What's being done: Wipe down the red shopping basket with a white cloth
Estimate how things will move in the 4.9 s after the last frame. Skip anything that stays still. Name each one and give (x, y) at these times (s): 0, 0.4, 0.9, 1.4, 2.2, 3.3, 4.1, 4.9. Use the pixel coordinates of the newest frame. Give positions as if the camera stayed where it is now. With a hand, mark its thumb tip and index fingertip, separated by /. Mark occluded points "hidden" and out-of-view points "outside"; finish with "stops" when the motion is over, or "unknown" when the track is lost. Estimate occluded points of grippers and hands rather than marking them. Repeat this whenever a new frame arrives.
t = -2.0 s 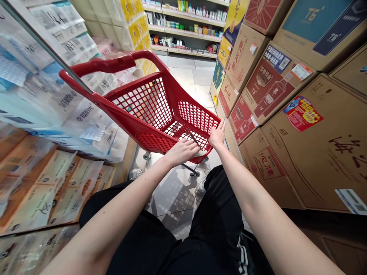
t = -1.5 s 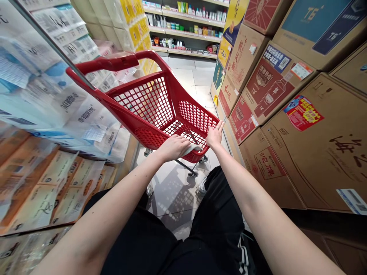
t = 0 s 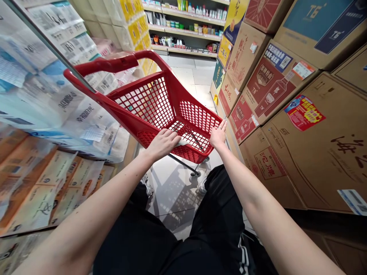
red shopping basket cart: (171, 118) (170, 117) (171, 118) (171, 119) (171, 118) (162, 121) (158, 121) (157, 120)
white cloth: (180, 142) (195, 148) (176, 140) (182, 140) (187, 137) (184, 142) (178, 140) (171, 138)
left hand: (179, 143)/(181, 141) (191, 148)/(192, 148) (176, 140)/(175, 138) (180, 139)/(179, 138) (185, 137)/(183, 136) (189, 141)/(183, 140) (174, 142)/(177, 139) (167, 139)/(166, 140)
right hand: (215, 134)/(215, 129) (215, 133)/(215, 129) (215, 134)/(214, 130) (212, 136)/(212, 133) (207, 132)/(208, 137) (201, 132)/(203, 138) stops

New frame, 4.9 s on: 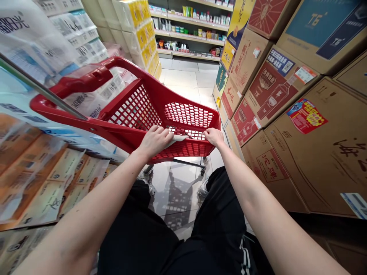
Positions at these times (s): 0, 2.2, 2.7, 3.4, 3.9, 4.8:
red shopping basket cart: (162, 121) (171, 119) stops
white cloth: (175, 138) (176, 134) (176, 132) (177, 133) (167, 132) (173, 133)
left hand: (172, 139)/(171, 140) (173, 133)/(172, 133) (173, 133)/(175, 131) (171, 134)/(175, 133) (161, 130)/(161, 132) (177, 134)/(169, 132)
right hand: (206, 132)/(206, 137) (200, 130)/(202, 135) (202, 130)/(204, 133) (202, 130)/(203, 136) (203, 130)/(204, 135) (195, 127)/(199, 133)

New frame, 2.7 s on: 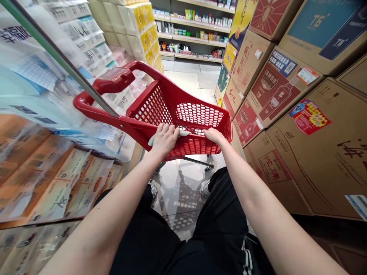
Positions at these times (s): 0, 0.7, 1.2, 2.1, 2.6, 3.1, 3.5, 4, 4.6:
white cloth: (179, 133) (180, 134) (170, 132) (176, 134) (171, 137) (180, 134) (161, 130) (165, 132) (165, 132)
left hand: (176, 134)/(178, 132) (174, 134)/(178, 133) (165, 131)/(165, 133) (181, 135)/(173, 132) (184, 129)/(173, 133) (170, 137)/(178, 132) (152, 131)/(158, 128) (159, 131)/(156, 132) (164, 132)/(161, 133)
right hand: (205, 130)/(206, 134) (205, 131)/(205, 136) (205, 130)/(206, 136) (198, 128)/(202, 134) (200, 128)/(203, 134) (201, 129)/(204, 135) (198, 128)/(202, 135) (201, 129)/(204, 136) (202, 128)/(206, 136)

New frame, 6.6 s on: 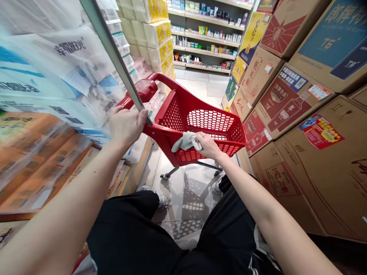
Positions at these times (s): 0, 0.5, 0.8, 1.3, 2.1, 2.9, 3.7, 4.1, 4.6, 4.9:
white cloth: (186, 141) (183, 141) (182, 142) (180, 140) (168, 141) (199, 147) (182, 144) (179, 144) (184, 146) (184, 144)
right hand: (196, 147)/(195, 142) (186, 137)/(188, 131) (186, 137)/(190, 135) (182, 137)/(185, 134) (170, 135)/(172, 128) (202, 140)/(203, 137) (188, 125)/(189, 133) (181, 137)/(183, 134) (187, 138)/(185, 133) (188, 137)/(187, 132)

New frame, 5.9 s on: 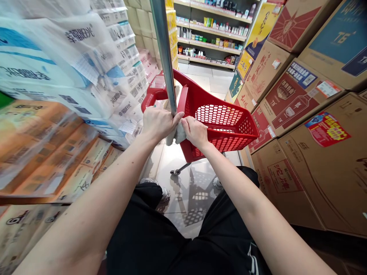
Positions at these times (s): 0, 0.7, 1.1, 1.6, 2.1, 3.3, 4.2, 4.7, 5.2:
white cloth: (178, 133) (179, 134) (181, 134) (211, 137) (201, 137) (198, 134) (200, 139) (201, 141) (205, 134)
left hand: (182, 115)/(171, 120) (184, 120)/(171, 121) (184, 121)/(170, 122) (185, 119)/(170, 121) (184, 118)/(170, 120) (180, 114)/(176, 119) (188, 117)/(186, 118) stops
right hand: (182, 120)/(184, 123) (183, 128)/(186, 123) (185, 130)/(186, 122) (212, 133)/(214, 129) (207, 135)/(205, 126) (199, 135)/(195, 130) unknown

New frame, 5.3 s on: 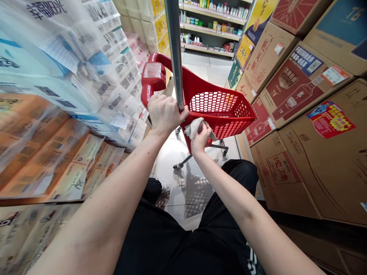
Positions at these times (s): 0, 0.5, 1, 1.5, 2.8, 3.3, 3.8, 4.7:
white cloth: (196, 128) (211, 129) (209, 128) (209, 129) (199, 119) (189, 116) (188, 112) (192, 114)
left hand: (183, 109)/(182, 109) (184, 108)/(182, 109) (184, 109)/(183, 110) (187, 110)/(186, 110) (186, 107)/(181, 109) (184, 105)/(179, 109) (182, 105)/(179, 109) (165, 96)/(166, 108)
right hand: (201, 126)/(203, 120) (215, 126)/(217, 124) (215, 128)/(220, 123) (213, 129)/(218, 124) (204, 115)/(202, 111) (190, 109)/(188, 110) (186, 108)/(187, 113) (199, 111)/(196, 112)

